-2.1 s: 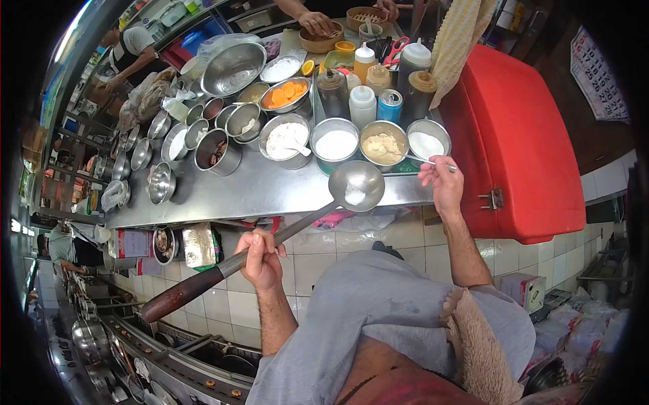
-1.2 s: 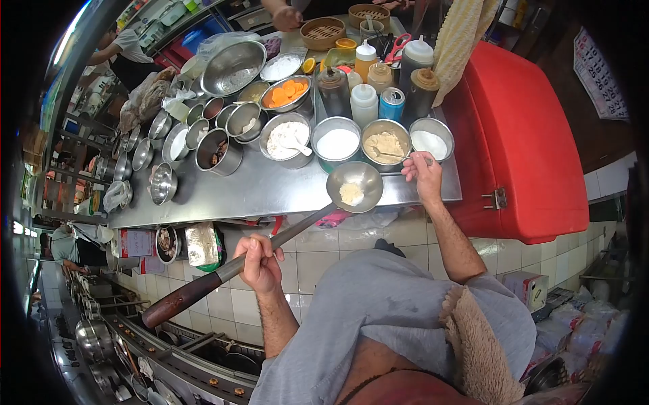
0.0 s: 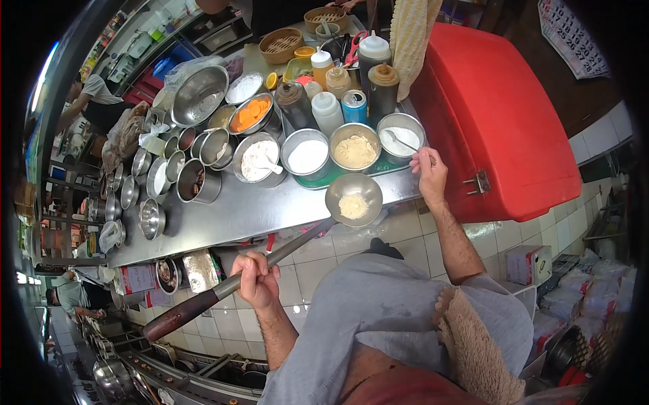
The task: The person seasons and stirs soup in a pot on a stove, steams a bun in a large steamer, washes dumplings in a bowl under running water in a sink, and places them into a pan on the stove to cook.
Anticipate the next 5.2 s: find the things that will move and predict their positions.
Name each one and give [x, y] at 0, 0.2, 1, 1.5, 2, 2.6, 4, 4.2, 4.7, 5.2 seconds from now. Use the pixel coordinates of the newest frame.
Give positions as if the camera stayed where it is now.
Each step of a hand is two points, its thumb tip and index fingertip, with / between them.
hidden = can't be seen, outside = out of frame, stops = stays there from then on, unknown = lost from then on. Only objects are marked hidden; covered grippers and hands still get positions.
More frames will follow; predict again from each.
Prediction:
long steel ladle with wooden handle: [276, 255] [277, 255] [271, 260] [268, 270] [254, 295] [236, 292] [225, 356] [223, 373] outside outside
small metal spoon: [408, 145] [407, 149] [424, 170] [410, 143] stops
dark sauce squeeze bottle with brown cap: [382, 92] [382, 92] [382, 92] [382, 92] [381, 91] [371, 81] [366, 94] [380, 93] hidden hidden
left hand: [243, 259]/[254, 273] [247, 261]/[256, 268] [259, 253]/[265, 264] [246, 270]/[254, 280] [225, 302]/[237, 311] [198, 306]/[214, 315] [208, 353]/[225, 355] [210, 371]/[225, 371] outside outside
right hand: [424, 152]/[417, 151] [428, 154]/[420, 154] [454, 172]/[446, 172] [447, 136]/[458, 130] [369, 101]/[391, 69] [363, 96]/[375, 60] [362, 105]/[364, 72] [373, 85]/[392, 60] [266, 152]/[268, 136] outside

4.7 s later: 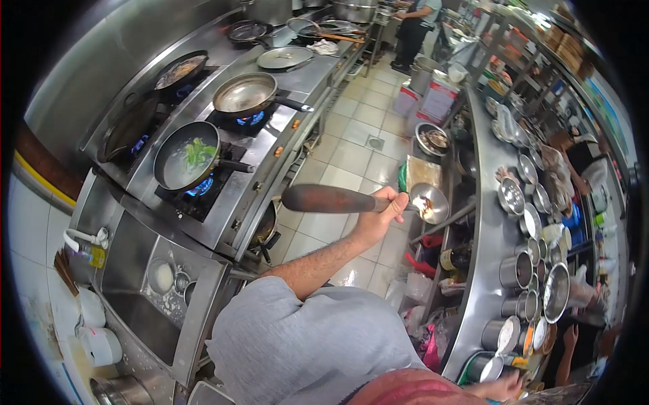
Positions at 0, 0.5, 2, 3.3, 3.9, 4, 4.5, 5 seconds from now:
long steel ladle with wooden handle: [387, 205] [360, 173] [229, 170] [232, 168] [233, 162] [235, 163] [229, 164] hidden
left hand: [404, 197]/[400, 208] [367, 157]/[359, 157] [157, 168]/[207, 131] [254, 240]/[260, 249] [265, 256]/[263, 264] [269, 247]/[266, 254] [311, 227]/[307, 228] [429, 162]/[427, 163]
right hand: [518, 368]/[522, 370] [382, 159]/[336, 180] [229, 164]/[226, 167] [233, 161]/[229, 164] [272, 155]/[257, 146] [277, 157]/[262, 145] [430, 189]/[434, 181] [489, 225]/[496, 222]

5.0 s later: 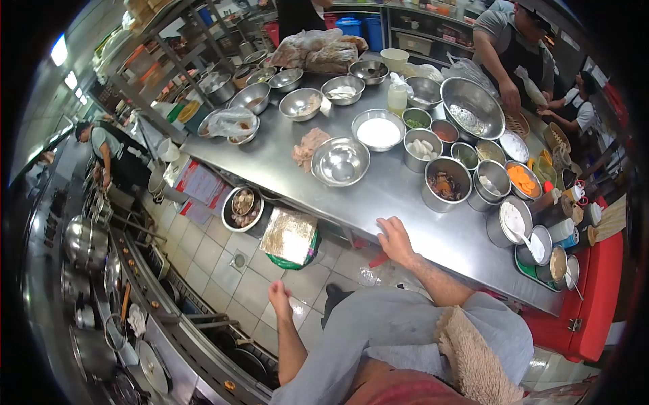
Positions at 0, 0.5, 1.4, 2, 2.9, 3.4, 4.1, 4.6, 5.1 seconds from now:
crumpled pink cloth: [308, 148] [308, 148] [346, 124] [363, 110] stops
steel bowl of white dumplings: [343, 90] [343, 90] [343, 90] [341, 86] [310, 129] stops
left hand: [279, 281]/[280, 282] [282, 131]/[287, 136] [342, 130]/[346, 114] [332, 97]/[335, 103] [292, 146]/[295, 153] [269, 221]/[275, 228] [299, 268]/[298, 272] [299, 258]/[295, 260] [293, 271]/[291, 273]
right hand: [380, 236]/[379, 222] [377, 215]/[383, 206] [381, 205]/[388, 200] [382, 205]/[389, 201] [379, 207]/[387, 201] [384, 211]/[387, 204] [390, 215]/[392, 205] stops

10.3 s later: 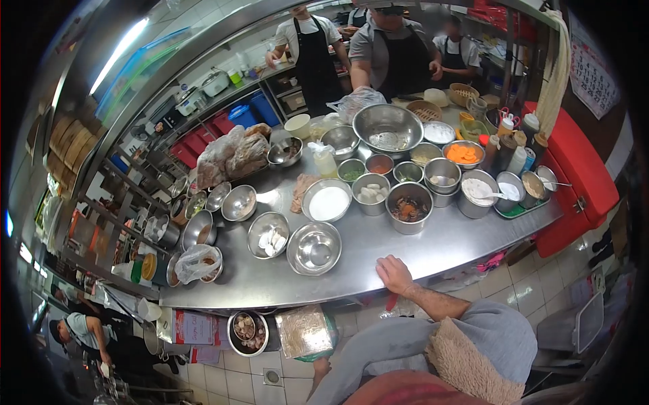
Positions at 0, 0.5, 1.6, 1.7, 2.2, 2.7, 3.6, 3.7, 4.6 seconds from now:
right hand: [380, 269]/[380, 262] [379, 269]/[379, 262] [379, 269]/[380, 265] [379, 269]/[380, 265] [376, 268]/[377, 263] [378, 270]/[378, 264] [328, 146]/[324, 129] [327, 139]/[323, 123] [316, 138]/[306, 130]

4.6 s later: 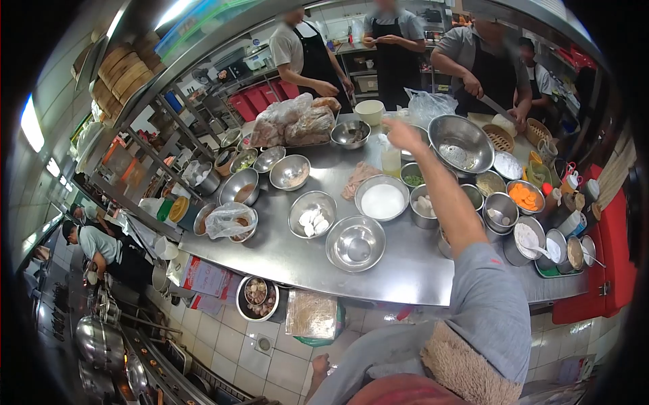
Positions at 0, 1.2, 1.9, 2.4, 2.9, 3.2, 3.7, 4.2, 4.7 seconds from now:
left hand: [327, 353]/[329, 356] [331, 351]/[331, 350] [336, 350]/[335, 352] [335, 350]/[337, 350] [335, 353]/[335, 350] [336, 350]/[333, 350] [334, 349]/[332, 350] [324, 355]/[323, 357] [337, 381]/[340, 385]
right hand: [392, 133]/[383, 121] [408, 287]/[407, 279] [409, 286]/[409, 279] [409, 285]/[408, 278] [408, 285]/[408, 278] [408, 285]/[407, 279] [407, 284]/[406, 278] [467, 293]/[460, 282] unknown

